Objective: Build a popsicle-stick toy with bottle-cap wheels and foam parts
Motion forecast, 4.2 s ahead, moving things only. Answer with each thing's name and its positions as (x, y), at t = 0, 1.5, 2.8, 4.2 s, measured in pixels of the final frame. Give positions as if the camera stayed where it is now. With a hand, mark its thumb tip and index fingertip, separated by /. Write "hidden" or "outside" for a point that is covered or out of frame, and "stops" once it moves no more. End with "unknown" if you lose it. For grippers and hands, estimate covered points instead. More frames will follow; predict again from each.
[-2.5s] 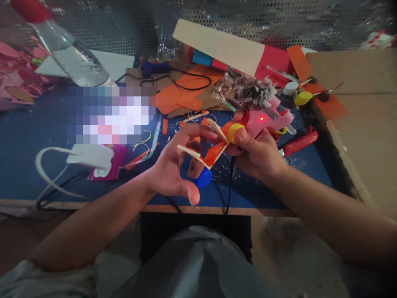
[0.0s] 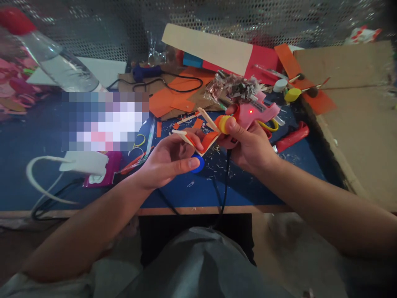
popsicle-stick toy with orange foam and bottle caps: (210, 140) (212, 140) (206, 136) (185, 123)
pink hot glue gun: (250, 110) (244, 111) (251, 110) (267, 130)
left hand: (201, 166)/(201, 153) (211, 185)/(201, 140) (210, 155)/(199, 140) (201, 149)/(183, 131)
right hand: (229, 120)/(231, 123) (221, 119)/(230, 124) (220, 122)/(230, 110) (236, 148)/(235, 143)

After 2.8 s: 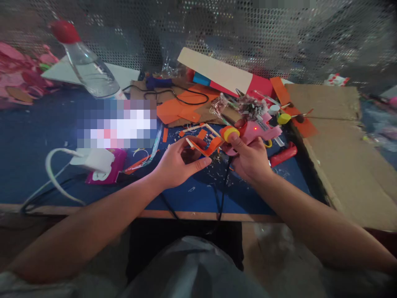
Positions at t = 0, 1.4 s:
popsicle-stick toy with orange foam and bottle caps: (213, 145) (196, 131)
pink hot glue gun: (254, 127) (267, 145)
left hand: (216, 162)/(205, 148) (209, 156)/(194, 139)
right hand: (229, 134)/(235, 125) (241, 158)/(238, 153)

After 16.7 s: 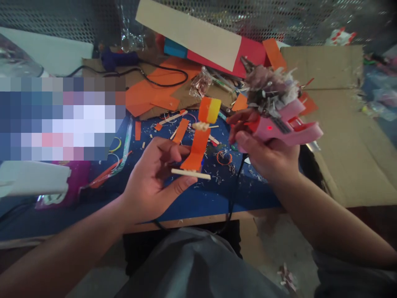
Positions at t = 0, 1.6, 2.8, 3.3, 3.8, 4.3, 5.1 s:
popsicle-stick toy with orange foam and bottle caps: (199, 145) (185, 132) (164, 125) (153, 122) (134, 109) (137, 108) (158, 116)
pink hot glue gun: hidden (276, 147) (265, 127) stops
left hand: (200, 177)/(178, 163) (171, 147)/(170, 163) (150, 141)/(156, 134) (158, 143)/(142, 134) (147, 135)/(129, 133) (153, 132)/(136, 125) (168, 140)/(152, 118)

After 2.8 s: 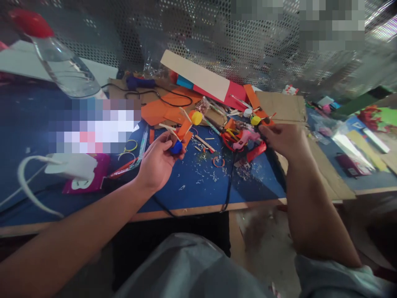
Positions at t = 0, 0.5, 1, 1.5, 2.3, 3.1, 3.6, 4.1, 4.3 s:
popsicle-stick toy with orange foam and bottle caps: (184, 131) (178, 128) (166, 119) (169, 119) (179, 125) (191, 133) (195, 141) (198, 148) (201, 149)
short wooden popsicle stick: hidden hidden hidden hidden (216, 129) (201, 147) (193, 155) (194, 158) (195, 157)
left hand: (174, 141)/(176, 137) (180, 142)/(167, 136) (172, 136)/(158, 134) (177, 135)/(164, 130) (184, 142)/(174, 126) (193, 148)/(184, 129) unknown
right hand: (256, 128)/(259, 134) (202, 136)/(203, 138) (180, 128)/(178, 129) (197, 115)/(192, 115) (221, 141)/(214, 119) (206, 156)/(204, 163) (202, 163)/(197, 167) stops

